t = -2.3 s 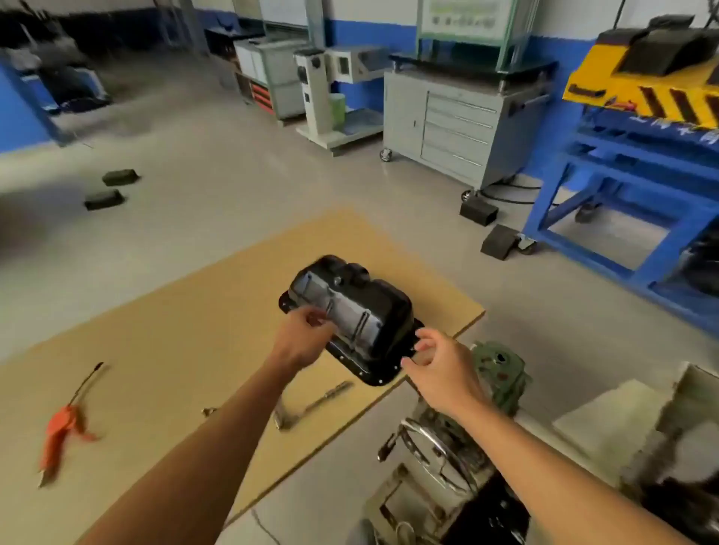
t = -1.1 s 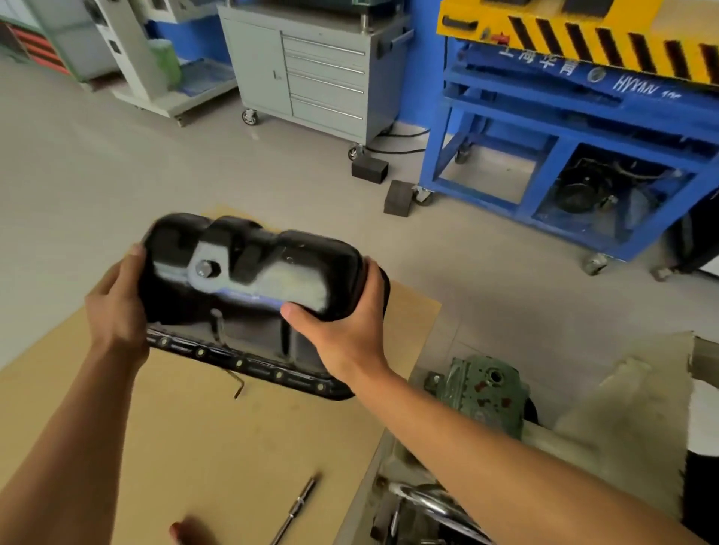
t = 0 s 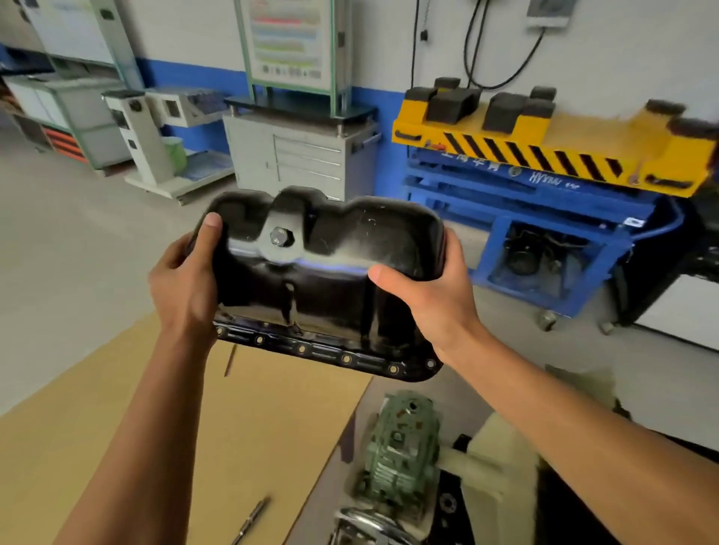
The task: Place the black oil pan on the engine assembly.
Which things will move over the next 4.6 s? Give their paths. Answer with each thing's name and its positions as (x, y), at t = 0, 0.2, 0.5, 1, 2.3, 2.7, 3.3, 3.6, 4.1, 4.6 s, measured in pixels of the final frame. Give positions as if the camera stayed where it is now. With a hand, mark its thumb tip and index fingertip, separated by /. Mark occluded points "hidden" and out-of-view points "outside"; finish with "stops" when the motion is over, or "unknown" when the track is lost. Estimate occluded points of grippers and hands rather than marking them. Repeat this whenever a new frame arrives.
black oil pan: (326, 281) (463, 293) outside outside (644, 488) (632, 479) (618, 473) (609, 471) (599, 462) (591, 457)
left hand: (214, 217)/(225, 234) (421, 232)/(409, 251) outside outside outside outside outside outside outside outside
right hand: (371, 274)/(412, 221) (652, 322)/(684, 253) outside outside outside outside outside outside outside outside

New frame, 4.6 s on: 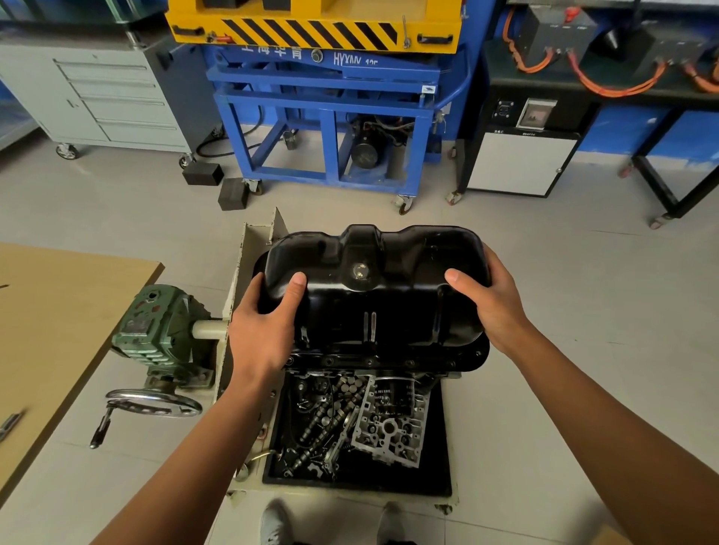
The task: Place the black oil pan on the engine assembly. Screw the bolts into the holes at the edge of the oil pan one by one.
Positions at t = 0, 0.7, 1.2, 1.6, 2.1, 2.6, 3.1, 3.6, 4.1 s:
black oil pan: (373, 297) (398, 294) stops
metal socket extension bar: (9, 425) (9, 425) outside outside outside outside outside outside outside
left hand: (300, 276)/(283, 268) (280, 272)/(253, 256) outside outside outside outside outside outside outside
right hand: (447, 273)/(455, 242) (324, 230)/(331, 202) outside outside outside outside/(2, 409) outside outside outside

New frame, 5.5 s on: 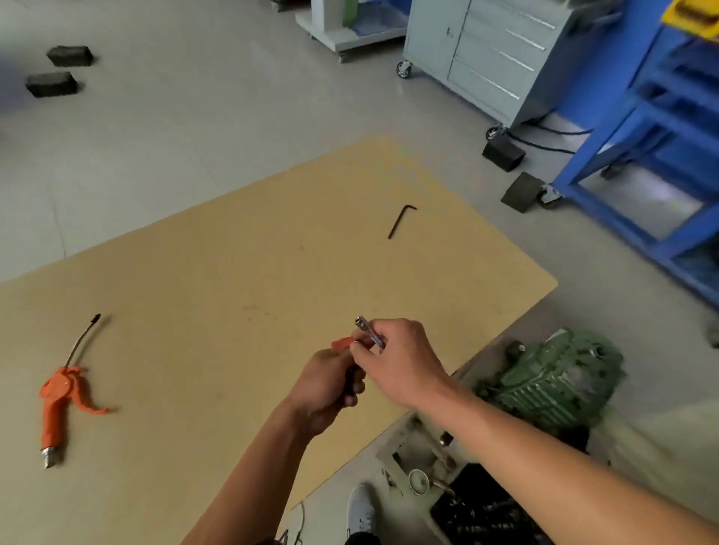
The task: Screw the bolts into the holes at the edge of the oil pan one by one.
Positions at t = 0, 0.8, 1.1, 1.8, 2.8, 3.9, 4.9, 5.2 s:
metal socket extension bar: (371, 333) hidden hidden (433, 408) (378, 377) hidden hidden hidden
bunch of small bolts: (349, 385) hidden outside (385, 478) (453, 416) hidden hidden hidden
left hand: (356, 356)/(367, 366) outside outside (393, 429)/(405, 427) (446, 384)/(450, 407) outside outside outside

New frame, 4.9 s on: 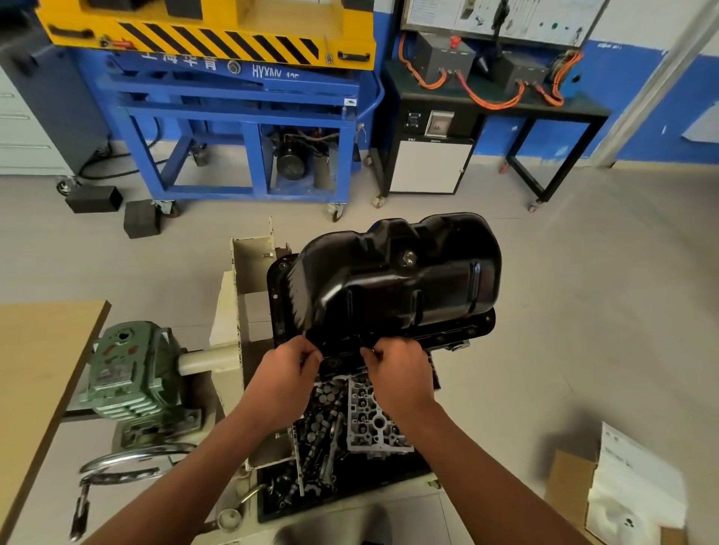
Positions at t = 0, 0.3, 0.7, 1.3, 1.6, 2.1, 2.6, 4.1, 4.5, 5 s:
small metal bolt: hidden hidden hidden hidden hidden hidden (344, 353) (333, 359) (330, 358) (345, 354)
left hand: (317, 349)/(321, 360) (317, 349)/(321, 361) (318, 349)/(321, 361) (318, 348)/(321, 360) (310, 356)/(321, 363) (310, 360)/(323, 374) (292, 347)/(306, 365) (272, 341)/(283, 351) stops
right hand: (363, 345)/(375, 364) (359, 350)/(372, 365) (361, 347)/(378, 368) (363, 347)/(372, 361) (349, 348)/(366, 369) (305, 378)/(303, 378) (343, 351)/(345, 353) (328, 355)/(331, 356) (327, 355)/(329, 355) (347, 355)/(343, 353)

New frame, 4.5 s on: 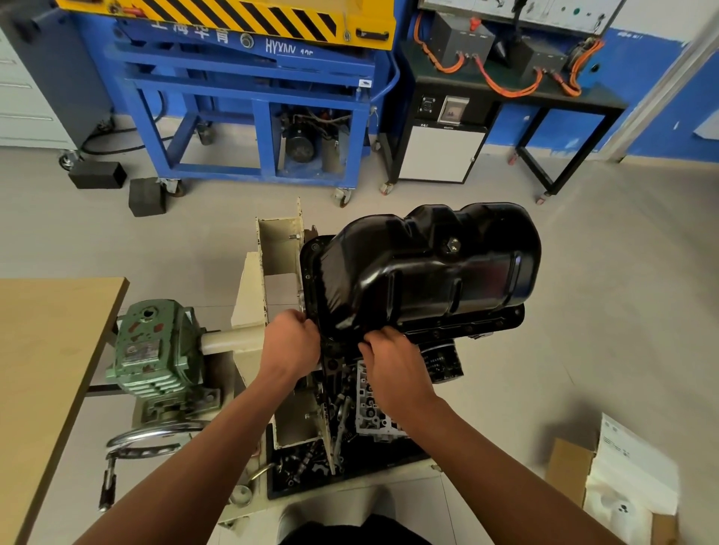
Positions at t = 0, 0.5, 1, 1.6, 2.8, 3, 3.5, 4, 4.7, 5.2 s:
small metal bolt: (363, 342) (378, 338) (372, 341) (364, 342) (362, 341) (365, 342) (367, 346) (367, 345) hidden hidden
left hand: (304, 320)/(316, 331) (304, 319)/(317, 330) (305, 319)/(317, 332) (304, 322)/(317, 332) (305, 320)/(315, 333) (306, 320)/(315, 333) (305, 320)/(315, 331) (304, 319)/(314, 331) (297, 299)/(332, 306) (304, 304)/(334, 312)
right hand: (361, 338)/(361, 339) (380, 339)/(375, 337) (374, 341)/(369, 338) (366, 341)/(360, 338) (361, 337)/(362, 339) (358, 336)/(367, 346) (359, 340)/(368, 355) (355, 338)/(369, 357) (314, 330)/(308, 317) (304, 331)/(300, 338)

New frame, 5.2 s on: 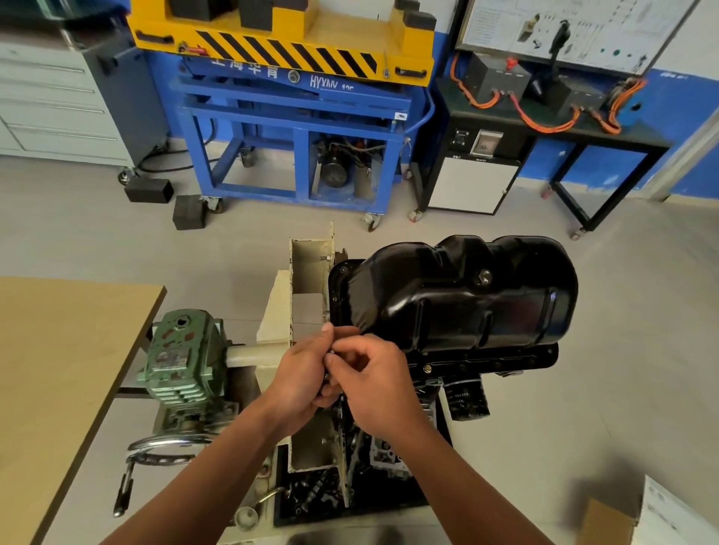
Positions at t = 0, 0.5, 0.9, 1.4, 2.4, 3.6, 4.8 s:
small metal bolt: (331, 352) (358, 374) (356, 369) (354, 368) (352, 365) hidden hidden
left hand: (331, 325)/(360, 336) (332, 339)/(339, 350) (341, 352)/(349, 356) (350, 355)/(351, 353) (346, 355)/(346, 353) (344, 356)/(347, 360) (341, 359)/(340, 374)
right hand: (330, 352)/(325, 359) (355, 376)/(356, 376) (353, 363)/(357, 374) (355, 372)/(349, 365) (355, 363)/(349, 370) (350, 359)/(353, 364) (347, 360)/(351, 364)

